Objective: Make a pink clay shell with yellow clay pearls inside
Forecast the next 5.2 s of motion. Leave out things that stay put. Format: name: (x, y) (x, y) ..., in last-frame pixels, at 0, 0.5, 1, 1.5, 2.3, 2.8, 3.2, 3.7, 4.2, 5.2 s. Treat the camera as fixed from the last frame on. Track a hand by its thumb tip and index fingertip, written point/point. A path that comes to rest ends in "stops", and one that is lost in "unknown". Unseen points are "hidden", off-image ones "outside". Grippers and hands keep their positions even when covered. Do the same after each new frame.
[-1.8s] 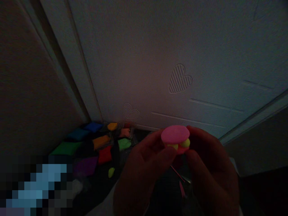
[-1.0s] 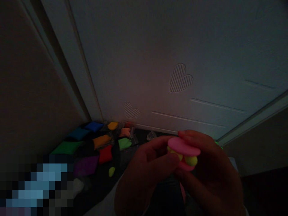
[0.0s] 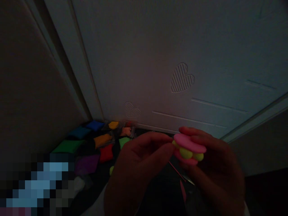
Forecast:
pink clay shell with yellow pearls: (189, 149) (180, 142) (195, 143) (197, 157) (192, 154) (193, 155) (193, 159) (183, 147) (182, 148) (182, 145)
left hand: (175, 142)/(176, 140) (170, 137)/(172, 133) (175, 145)/(177, 144) (185, 167)/(177, 162) (173, 167)/(190, 164) (164, 165)/(190, 164) (175, 164)/(181, 146) (167, 151)/(170, 147) (176, 136)/(174, 131) (168, 142)/(170, 139)
right hand: (182, 163)/(194, 140) (178, 157)/(182, 136) (193, 158)/(195, 132) (201, 170)/(186, 139) (195, 162)/(185, 139) (200, 166)/(186, 140) (197, 170)/(186, 141) (178, 158)/(184, 135) (177, 159)/(191, 135) (177, 155)/(191, 133)

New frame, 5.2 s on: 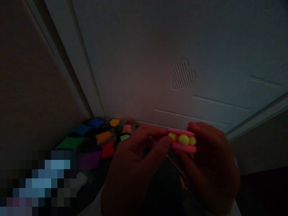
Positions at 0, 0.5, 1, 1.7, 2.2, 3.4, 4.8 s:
pink clay shell with yellow pearls: (183, 140) (181, 147) (178, 148) (178, 147) (182, 142) (170, 134) (131, 148)
left hand: (168, 138)/(171, 134) (180, 163)/(179, 132) (182, 164)/(177, 125) (188, 163)/(181, 132) (180, 161)/(173, 121) unknown
right hand: (178, 151)/(192, 129) (176, 161)/(193, 134) (177, 165)/(177, 135) (178, 161)/(179, 134) (180, 154)/(187, 128) (173, 143)/(175, 129) (135, 190)/(136, 136)

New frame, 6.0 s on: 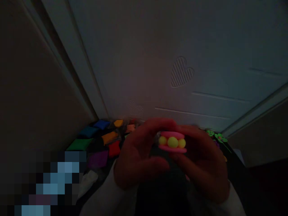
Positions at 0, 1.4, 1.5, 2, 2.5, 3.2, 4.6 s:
pink clay shell with yellow pearls: (172, 142) (183, 128) (183, 129) (181, 131) (180, 129) (182, 132) (178, 128)
left hand: (171, 158)/(172, 120) (182, 140)/(179, 122) (182, 140)/(179, 122) (184, 143)/(181, 125) (179, 141)/(175, 121) (182, 146)/(180, 123) (171, 122)/(170, 116)
right hand: (171, 157)/(178, 133) (190, 137)/(190, 129) (191, 137)/(190, 131) (190, 138)/(190, 135) (189, 141)/(190, 129) (190, 143)/(192, 133) (174, 142)/(179, 119)

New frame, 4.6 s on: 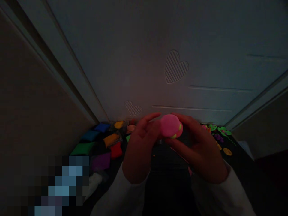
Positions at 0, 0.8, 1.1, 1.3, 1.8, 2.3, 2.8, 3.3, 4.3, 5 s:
pink clay shell with yellow pearls: (171, 127) (175, 123) stops
left hand: (162, 121)/(163, 114) (166, 136)/(171, 124) (169, 136)/(176, 128) (169, 138)/(176, 124) (171, 136)/(176, 123) (170, 138)/(177, 125) (168, 135)/(173, 125) (168, 135)/(170, 126) (165, 134)/(171, 127) (167, 133)/(166, 126)
right hand: (168, 141)/(171, 117) (174, 137)/(174, 115) (176, 137)/(176, 113) (176, 137)/(177, 113) (177, 135)/(178, 113) (178, 134)/(179, 112) (175, 135)/(177, 113) (174, 138)/(177, 113) stops

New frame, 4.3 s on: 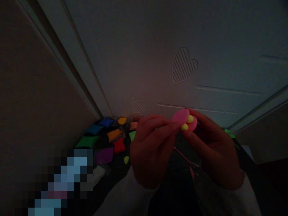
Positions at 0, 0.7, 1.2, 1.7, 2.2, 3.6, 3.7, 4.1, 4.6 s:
pink clay shell with yellow pearls: (184, 120) (186, 121) (185, 122) (183, 123) (179, 120) (174, 117) stops
left hand: (173, 131)/(180, 124) (174, 131)/(175, 124) (176, 134)/(180, 127) (176, 132)/(178, 127) (171, 127)/(172, 122) (165, 124)/(166, 115) (165, 124)/(166, 115) (167, 124)/(169, 117) (167, 125)/(170, 117)
right hand: (184, 135)/(186, 112) (182, 136)/(187, 111) (181, 136)/(188, 112) (181, 140)/(186, 114) (175, 133)/(181, 111) (172, 127)/(174, 111) (172, 127)/(175, 110) (173, 126)/(176, 110) (174, 126)/(178, 110)

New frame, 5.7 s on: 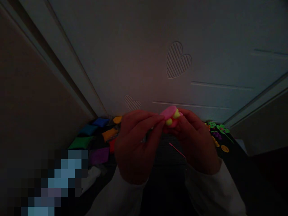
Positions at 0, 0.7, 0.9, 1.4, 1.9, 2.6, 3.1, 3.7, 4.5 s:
pink clay shell with yellow pearls: (171, 116) (172, 118) (173, 117) (174, 117) (160, 115) (161, 121) (163, 123) (168, 131) (175, 126)
left hand: (160, 126)/(164, 119) (165, 130)/(168, 117) (165, 132)/(168, 118) (163, 133)/(166, 109) unknown
right hand: (178, 120)/(174, 112) (179, 119)/(174, 112) (177, 129)/(177, 110) (173, 136)/(178, 108) (165, 132)/(167, 106) (174, 133)/(171, 112) (174, 130)/(172, 116) (189, 131)/(180, 120) (184, 137)/(186, 115)

